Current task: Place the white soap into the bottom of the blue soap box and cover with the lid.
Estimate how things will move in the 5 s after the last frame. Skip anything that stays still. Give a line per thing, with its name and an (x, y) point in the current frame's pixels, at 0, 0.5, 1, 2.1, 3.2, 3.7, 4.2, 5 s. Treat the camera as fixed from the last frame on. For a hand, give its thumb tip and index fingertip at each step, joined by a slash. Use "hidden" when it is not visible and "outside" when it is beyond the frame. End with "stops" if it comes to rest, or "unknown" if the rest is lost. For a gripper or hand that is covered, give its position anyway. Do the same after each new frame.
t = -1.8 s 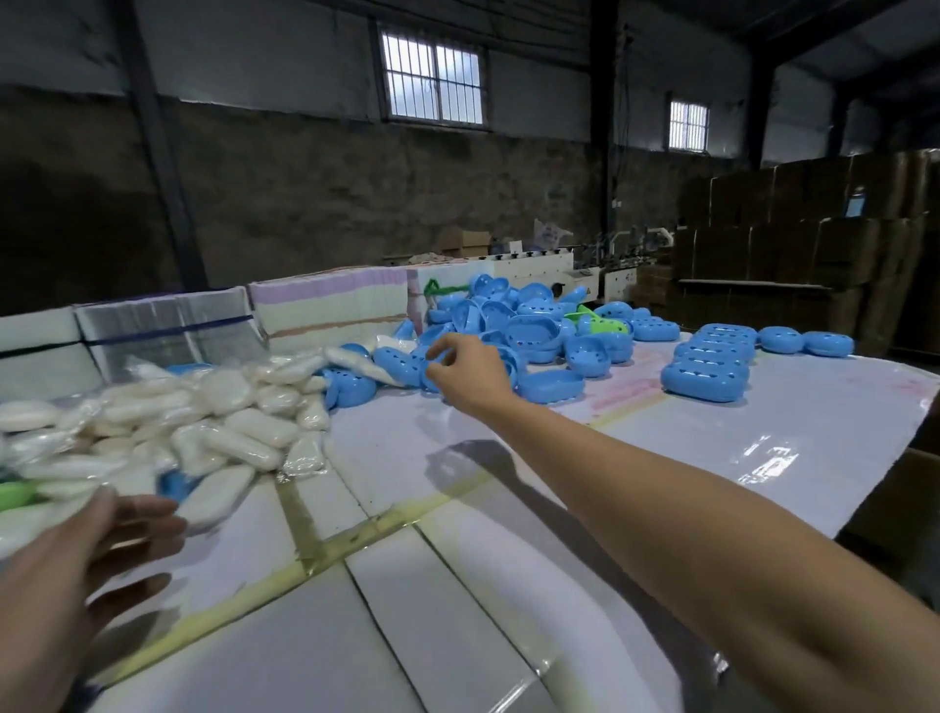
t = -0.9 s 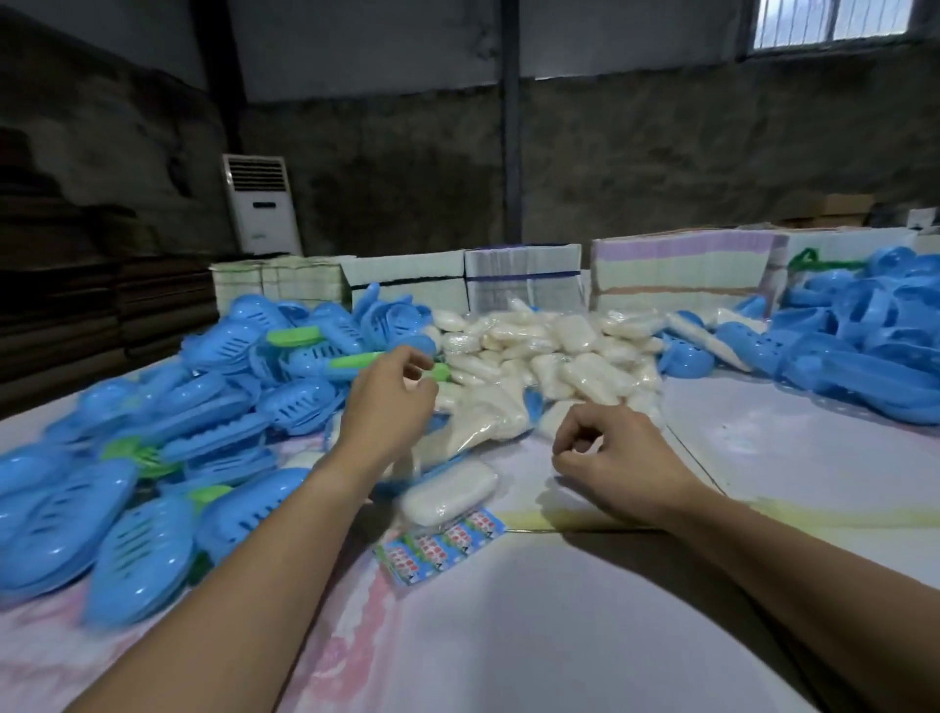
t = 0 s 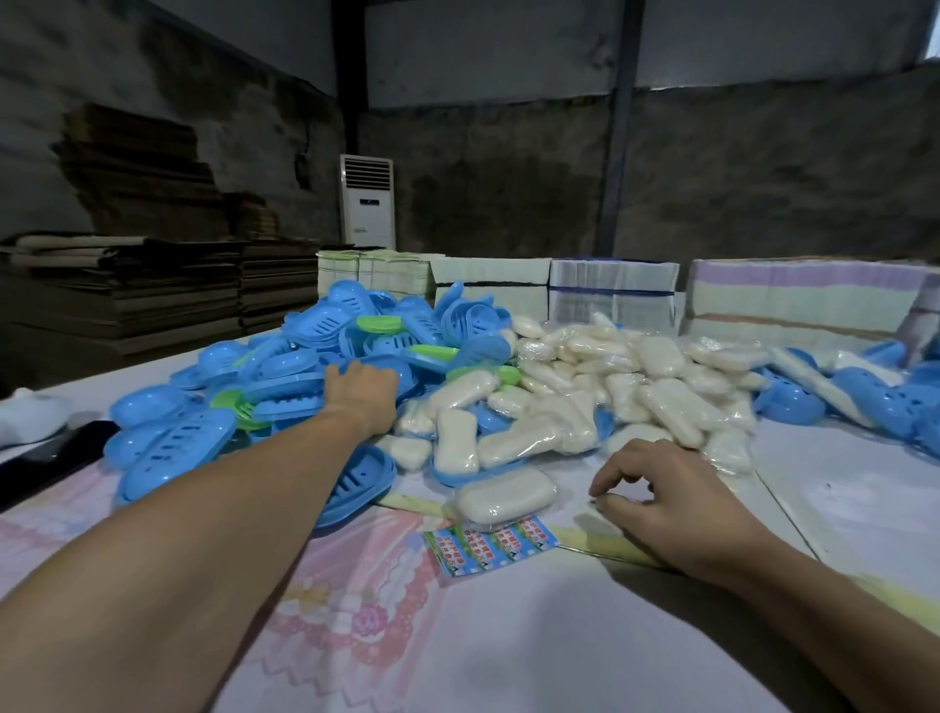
blue slotted soap box bottom: (388, 375) (501, 340) (485, 369) (542, 412) (546, 424) (554, 413) (565, 427) (552, 440)
wrapped white soap bar: (634, 440) (634, 440) (634, 440) (652, 452) (544, 392) (552, 399) (561, 415) (557, 425)
blue perforated soap box lid: outside outside outside outside outside outside outside (605, 410)
left hand: (378, 399)/(380, 396) (482, 362)/(476, 362) (495, 406)/(508, 371) (507, 347)/(567, 388) (514, 345)/(583, 388) (512, 344)/(582, 376) (533, 357)/(596, 390) (524, 346)/(580, 378)
right hand: (594, 499)/(590, 504) (608, 492)/(599, 496) (642, 475)/(627, 463) (645, 462)/(654, 427) (557, 406)/(547, 372) (709, 378)/(698, 367) outside (620, 390)/(595, 382)

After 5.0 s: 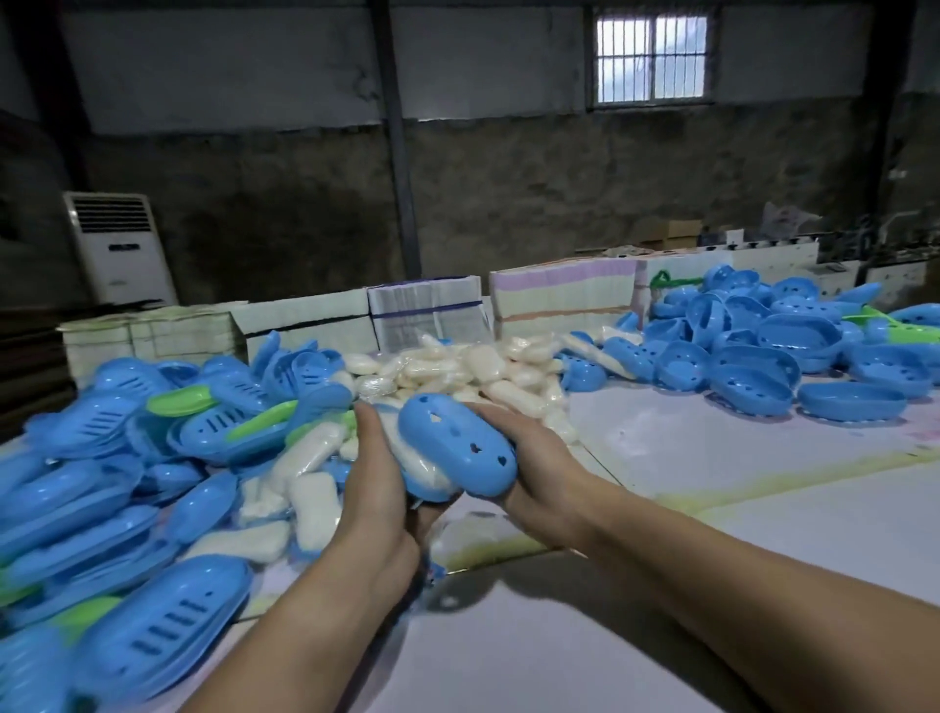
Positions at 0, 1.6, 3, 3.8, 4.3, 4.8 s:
blue slotted soap box bottom: (416, 476) (442, 468) hidden outside hidden hidden
blue perforated soap box lid: (457, 442) (456, 462) hidden outside hidden hidden
left hand: (365, 394)/(426, 410) (418, 406)/(459, 410) unknown
right hand: (463, 410)/(440, 409) (443, 440)/(447, 406) unknown

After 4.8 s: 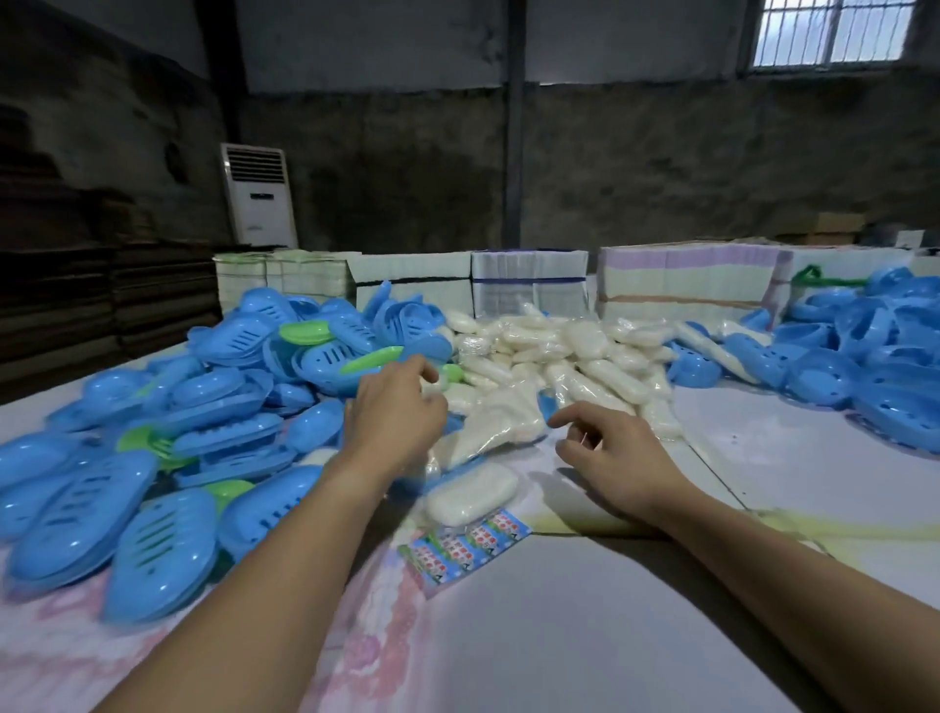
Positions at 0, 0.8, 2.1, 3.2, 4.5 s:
blue slotted soap box bottom: hidden (412, 348) (438, 376) (495, 410) (518, 419)
wrapped white soap bar: (473, 434) (473, 434) (496, 442) (502, 388) (519, 411)
left hand: (434, 393)/(435, 378) (383, 348)/(405, 327) (373, 326)/(460, 344) (455, 343)/(535, 374) (522, 384)/(555, 397)
right hand: (564, 444)/(547, 427) (566, 445)/(547, 438) (500, 450)/(489, 417) (548, 386)/(540, 387) (726, 396)/(729, 362)

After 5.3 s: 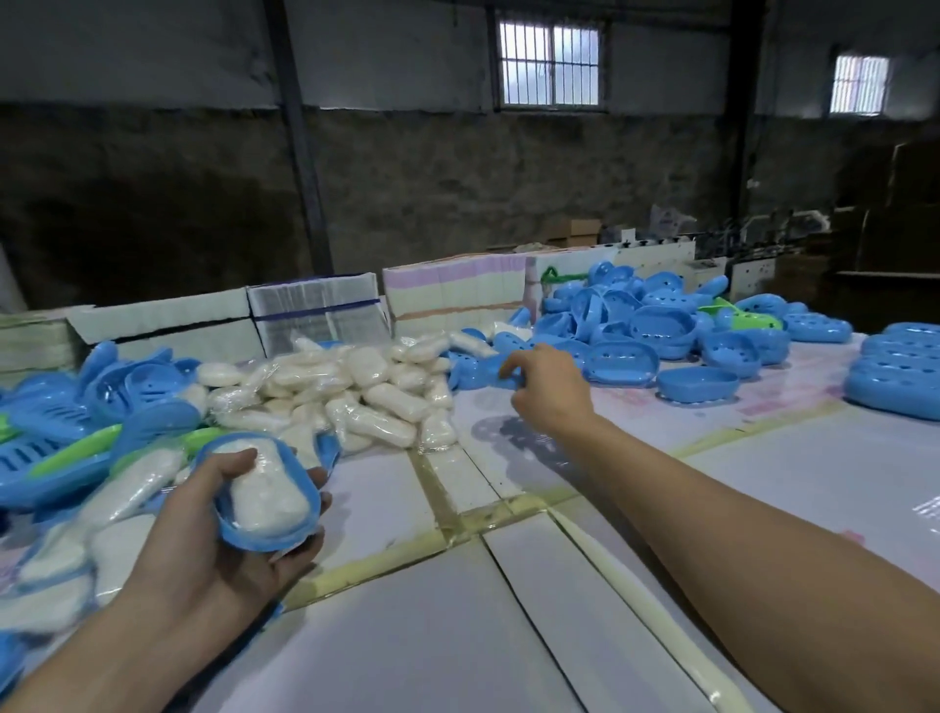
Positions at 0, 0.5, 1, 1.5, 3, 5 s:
blue slotted soap box bottom: (264, 497) (256, 501) (253, 494) (297, 476) (313, 470) (913, 406)
wrapped white soap bar: (264, 487) (247, 496) (220, 482) hidden hidden hidden
blue perforated soap box lid: (515, 370) (275, 454) (215, 482) (280, 477) (311, 458) (914, 389)
left hand: (266, 449)/(302, 444) (250, 443)/(282, 447) (198, 422)/(260, 441) (219, 415)/(308, 439) (240, 411)/(304, 411) unknown
right hand: (527, 387)/(500, 372) (331, 423)/(302, 403) (211, 468)/(250, 433) (272, 450)/(292, 417) (269, 475)/(306, 395) unknown

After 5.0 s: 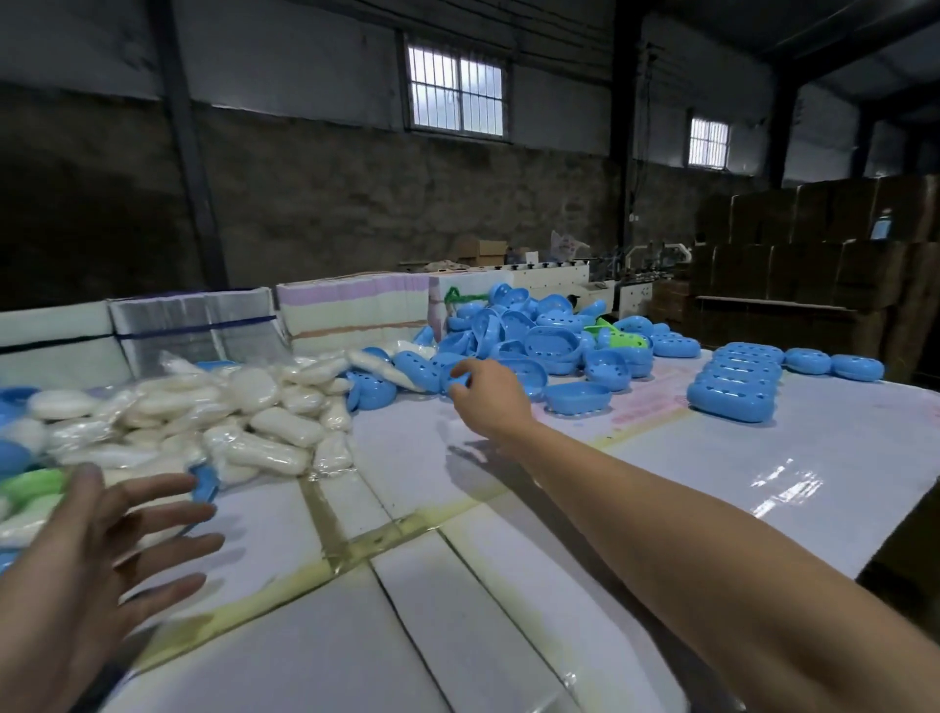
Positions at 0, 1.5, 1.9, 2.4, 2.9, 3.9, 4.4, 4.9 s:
blue slotted soap box bottom: hidden outside outside outside outside outside (34, 547) (0, 560)
wrapped white soap bar: hidden (115, 520) (115, 520) (115, 520) (115, 520) (73, 498) (105, 494) (96, 520)

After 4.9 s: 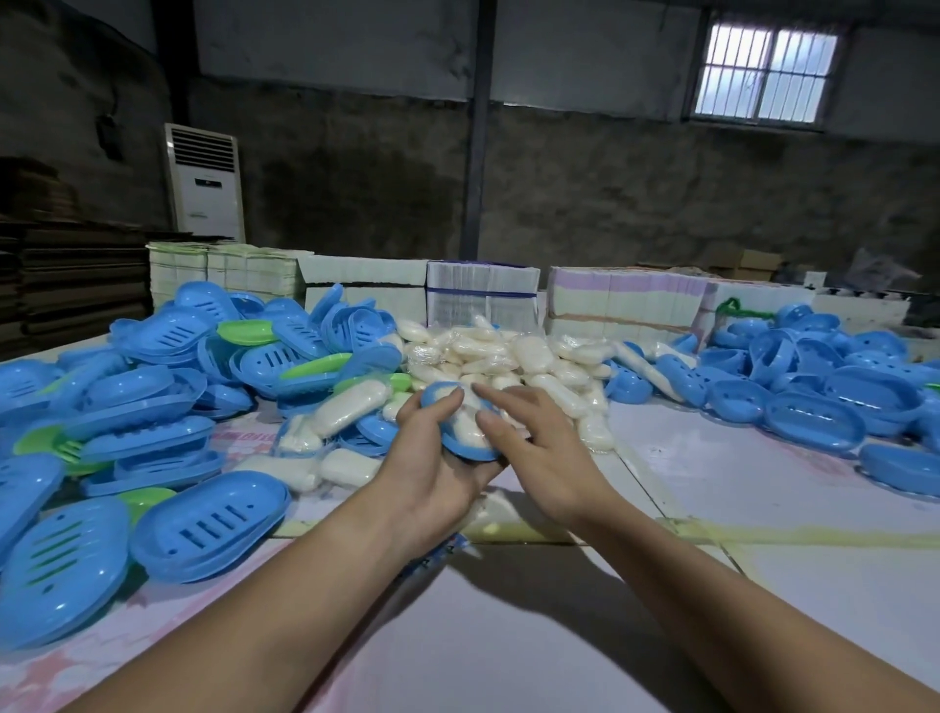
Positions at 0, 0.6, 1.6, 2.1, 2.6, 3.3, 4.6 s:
blue slotted soap box bottom: (461, 426) (485, 437) (494, 438) (473, 433) (460, 426) (493, 450) (516, 447)
wrapped white soap bar: (468, 420) (488, 433) (497, 434) (479, 430) (465, 427) hidden hidden
blue perforated soap box lid: (812, 422) (817, 419) (729, 427) (546, 396) (511, 462) (532, 440) (540, 438)
left hand: (470, 394)/(473, 383) (495, 429)/(477, 381) (499, 417)/(501, 387) (482, 403)/(495, 391) (485, 393)/(490, 396) (488, 388)/(505, 374) (507, 394)/(515, 375)
right hand: (481, 411)/(469, 384) (761, 451)/(768, 426) (730, 440)/(716, 414) (563, 367)/(548, 337) (495, 444)/(506, 399) (507, 430)/(519, 381) (518, 411)/(518, 389)

